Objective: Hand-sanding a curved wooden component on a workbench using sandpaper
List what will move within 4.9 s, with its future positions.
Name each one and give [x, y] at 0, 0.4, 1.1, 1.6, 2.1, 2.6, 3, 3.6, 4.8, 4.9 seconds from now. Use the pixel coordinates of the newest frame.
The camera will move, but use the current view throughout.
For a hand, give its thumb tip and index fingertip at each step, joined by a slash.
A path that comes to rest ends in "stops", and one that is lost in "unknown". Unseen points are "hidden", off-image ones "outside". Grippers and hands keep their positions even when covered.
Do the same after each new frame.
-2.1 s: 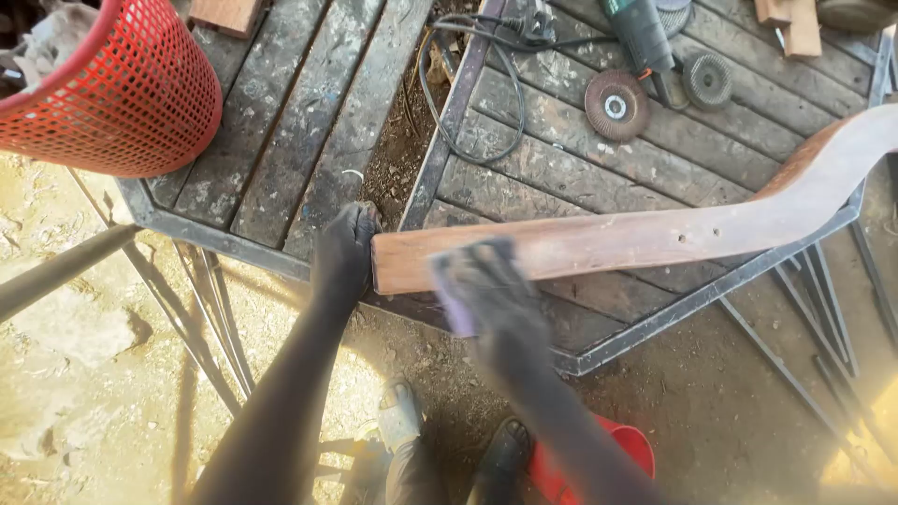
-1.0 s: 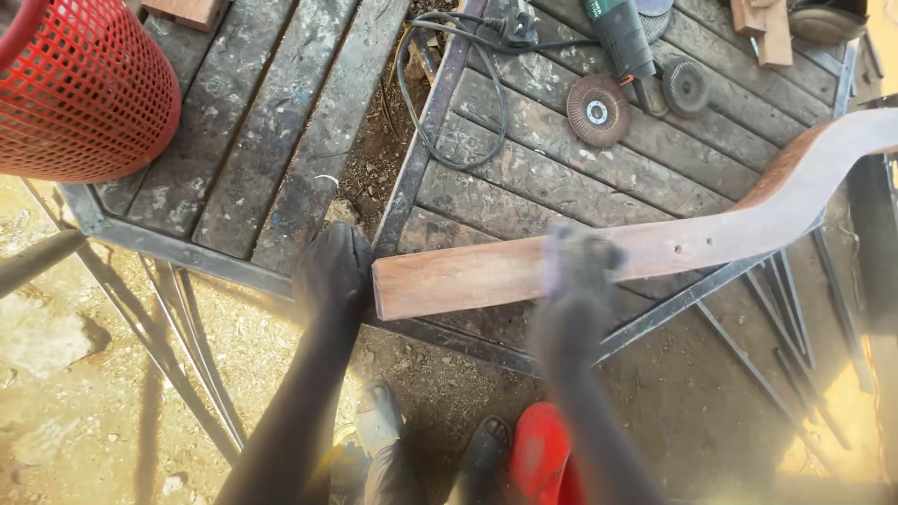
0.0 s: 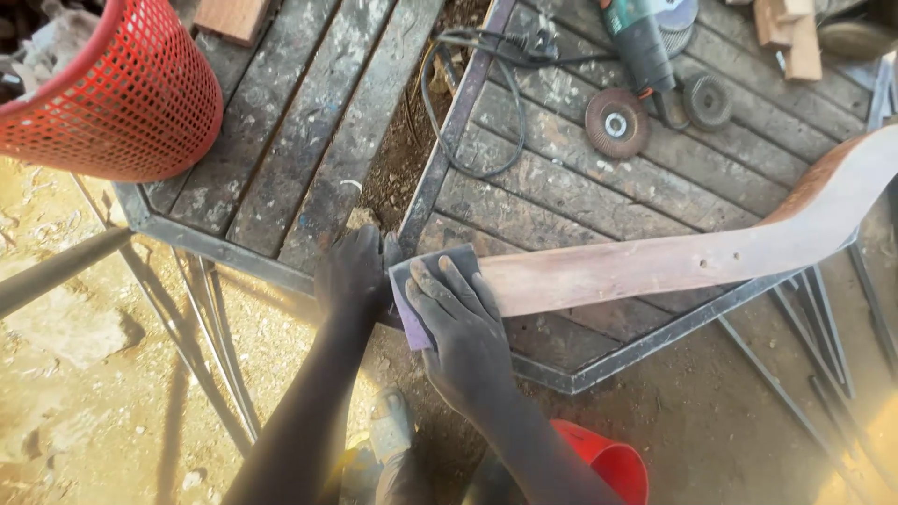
long curved wooden piece: [702, 258] [690, 270] [670, 255] [660, 257] [589, 263] [464, 266] [451, 266] [637, 251] [698, 260] [691, 258]
folded gray-purple sandpaper: [435, 290] [512, 294] [542, 242] [553, 261] [651, 263] [532, 267] [518, 268] [463, 257] [613, 270] [506, 283]
left hand: [372, 250]/[376, 258] [405, 261]/[411, 272] [372, 241]/[381, 254] [373, 259]/[393, 261] [381, 259]/[407, 244] [383, 260]/[389, 237] [369, 258]/[407, 241] [382, 253]/[400, 248] [385, 252]/[423, 248] [383, 248]/[429, 235]
right hand: [424, 334]/[408, 285] [480, 361]/[487, 298] [488, 245]/[513, 196] [539, 305]/[523, 298] [640, 290]/[614, 267] [541, 294]/[501, 282] [526, 309]/[489, 281] [468, 299]/[430, 270] [587, 293]/[592, 260] [490, 316]/[471, 280]

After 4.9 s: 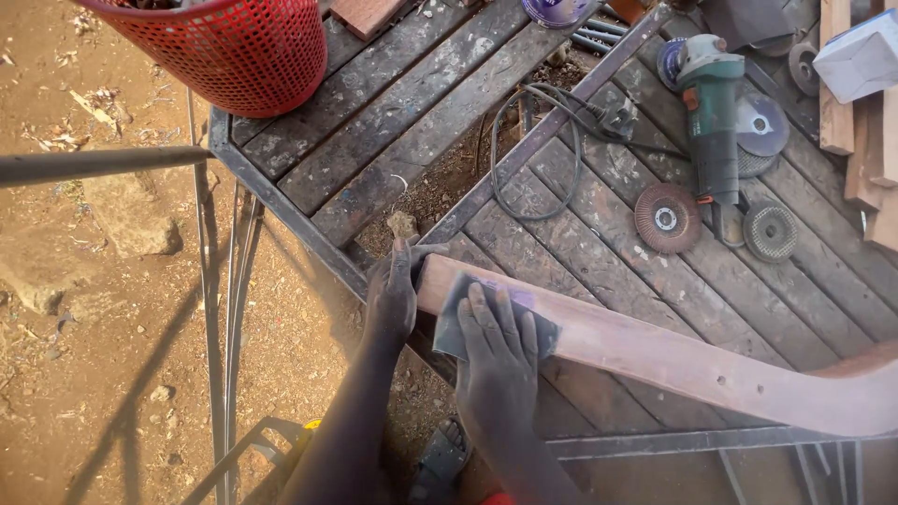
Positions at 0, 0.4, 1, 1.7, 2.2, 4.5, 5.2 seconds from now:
long curved wooden piece: [681, 365] [771, 395] [766, 389] [808, 401] [841, 425] [828, 400] [851, 408]
folded gray-purple sandpaper: [494, 320] [693, 385] [696, 380] [538, 364] [662, 391] outside outside
left hand: [395, 244]/[442, 251] [419, 251]/[441, 257] [441, 272]/[443, 269] [433, 270]/[439, 281] [581, 321]/[567, 315] [705, 328]/[681, 340] [711, 336]/[679, 345]
right hand: [468, 346]/[462, 304] [654, 388]/[663, 357] [676, 380]/[683, 366] [512, 374]/[523, 344] [631, 393]/[646, 372] [888, 402]/[884, 379] outside

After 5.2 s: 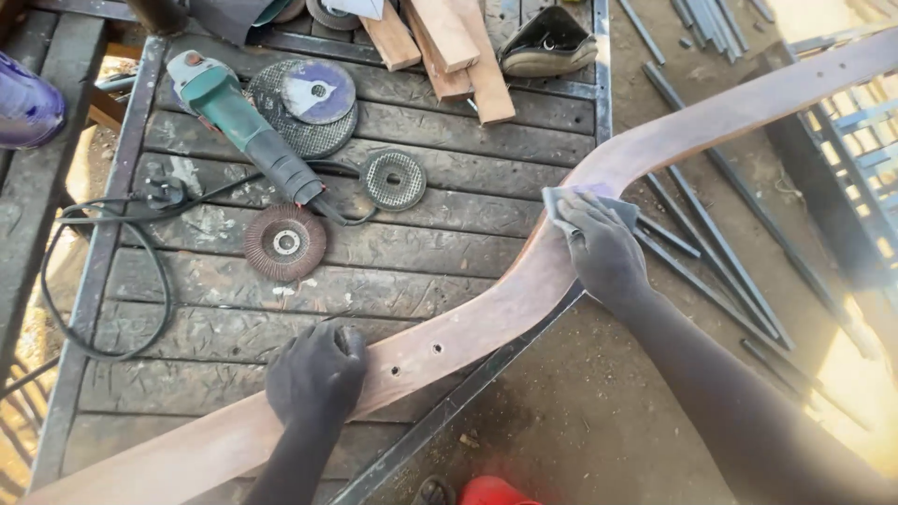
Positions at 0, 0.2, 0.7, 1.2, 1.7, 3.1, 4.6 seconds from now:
long curved wooden piece: [522, 297] [543, 271] [530, 272] [514, 305] [488, 340] [374, 333] [374, 333]
folded gray-purple sandpaper: [589, 212] [506, 344] [502, 332] [455, 377] [352, 428] [221, 472] [309, 501]
left hand: [347, 340]/[340, 361] [344, 337]/[339, 356] [343, 342]/[335, 365] [318, 344]/[316, 359] [339, 484]/[292, 396] outside/[176, 479] outside
right hand: [548, 242]/[543, 211] [499, 363]/[472, 339] [477, 367]/[465, 346] [458, 396]/[449, 384] [401, 392]/[394, 384] outside [379, 472]/[336, 479]

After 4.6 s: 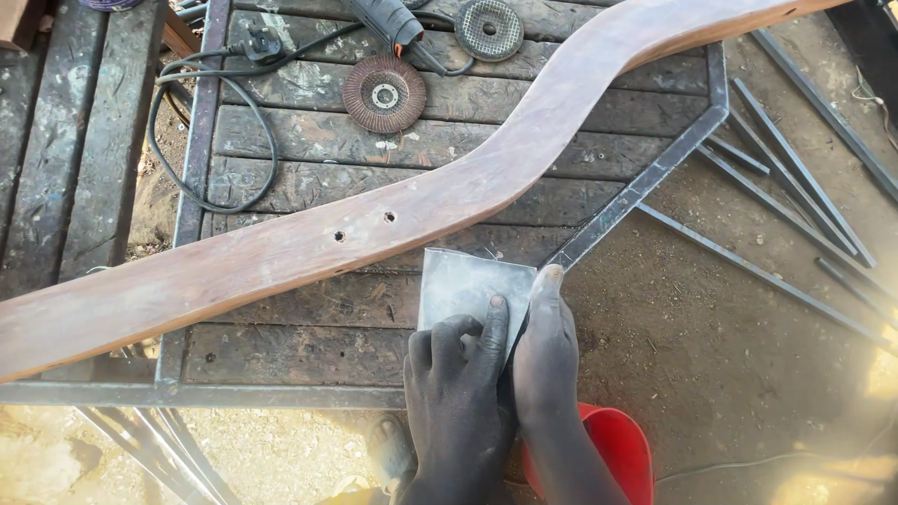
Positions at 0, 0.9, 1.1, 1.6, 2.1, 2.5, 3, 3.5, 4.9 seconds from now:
long curved wooden piece: [505, 168] [505, 168] [505, 168] [505, 168] [505, 168] [503, 169] [476, 179] [450, 184] [535, 92]
folded gray-purple sandpaper: [474, 302] [497, 322] [503, 337] [493, 382] [498, 215] [390, 235] [388, 226] [347, 225] [507, 162]
left hand: [500, 358]/[499, 300] [422, 250]/[426, 301] [428, 252]/[424, 305] [485, 296]/[460, 328] [324, 251]/[309, 245] [95, 278]/[89, 303] outside outside [96, 278]/[67, 260]
right hand: [548, 268]/[497, 284] [528, 304]/[516, 299] [537, 360]/[501, 302] [467, 368]/[448, 339] [516, 234]/[476, 197] [371, 271]/[344, 214] [374, 255]/[365, 212] [331, 241]/[308, 191] [483, 198]/[478, 150]

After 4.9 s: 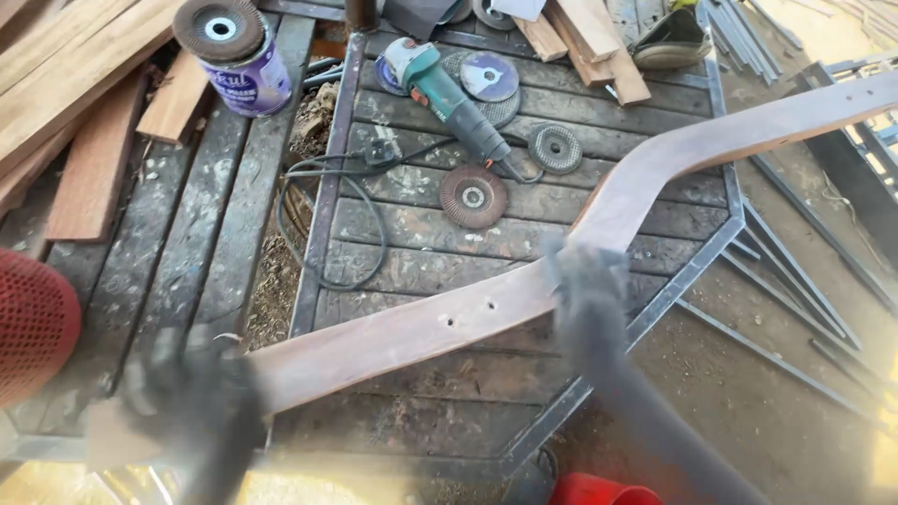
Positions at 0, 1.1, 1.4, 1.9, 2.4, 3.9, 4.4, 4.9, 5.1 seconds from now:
long curved wooden piece: [610, 217] [648, 171] [643, 175] [642, 173] [642, 181] [636, 195] [682, 162] [615, 154] [612, 158]
folded gray-purple sandpaper: [586, 269] [742, 132] [726, 142] [787, 121] [749, 117] [722, 350] [757, 230] [666, 140] [675, 137]
left hand: [233, 354]/[205, 335] [553, 234]/[539, 257] [548, 240]/[534, 259] [551, 234]/[540, 255] [545, 234]/[537, 254] [570, 309]/[536, 271] [676, 193]/[623, 205] [564, 218]/[529, 190] [472, 294]/[431, 261]
right hand: [563, 296]/[562, 258] [730, 158]/[711, 129] [707, 167]/[709, 125] [762, 135]/[769, 113] [720, 137]/[714, 112] [745, 357]/[729, 353] [778, 250]/[758, 233] [650, 160]/[664, 117] [668, 151]/[665, 114]

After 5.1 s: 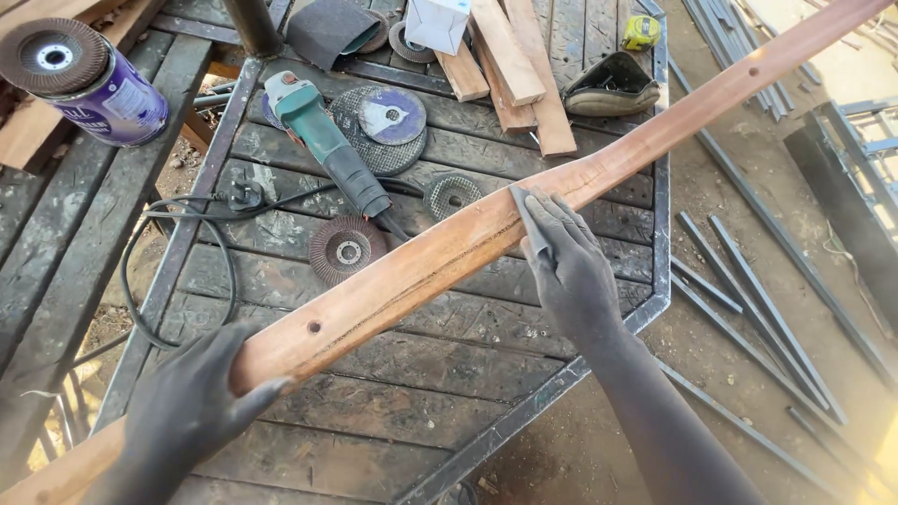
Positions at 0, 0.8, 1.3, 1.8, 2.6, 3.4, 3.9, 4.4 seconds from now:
long curved wooden piece: [463, 241] [419, 275] [435, 262] [392, 286] [316, 326] [272, 345] [183, 401] [127, 431]
folded gray-purple sandpaper: [536, 224] [474, 260] [479, 248] [464, 265] [206, 427] [78, 499] [72, 501] outside
left hand: [292, 383]/[259, 337] [266, 412]/[225, 369] [188, 455]/[147, 426] outside/[35, 492] outside/[16, 489] outside/[33, 483] outside/[16, 492] outside
right hand: [526, 240]/[528, 195] [437, 308]/[410, 259] [430, 275]/[418, 234] [425, 291]/[414, 250] [220, 474]/[173, 441] outside/[26, 502] outside outside

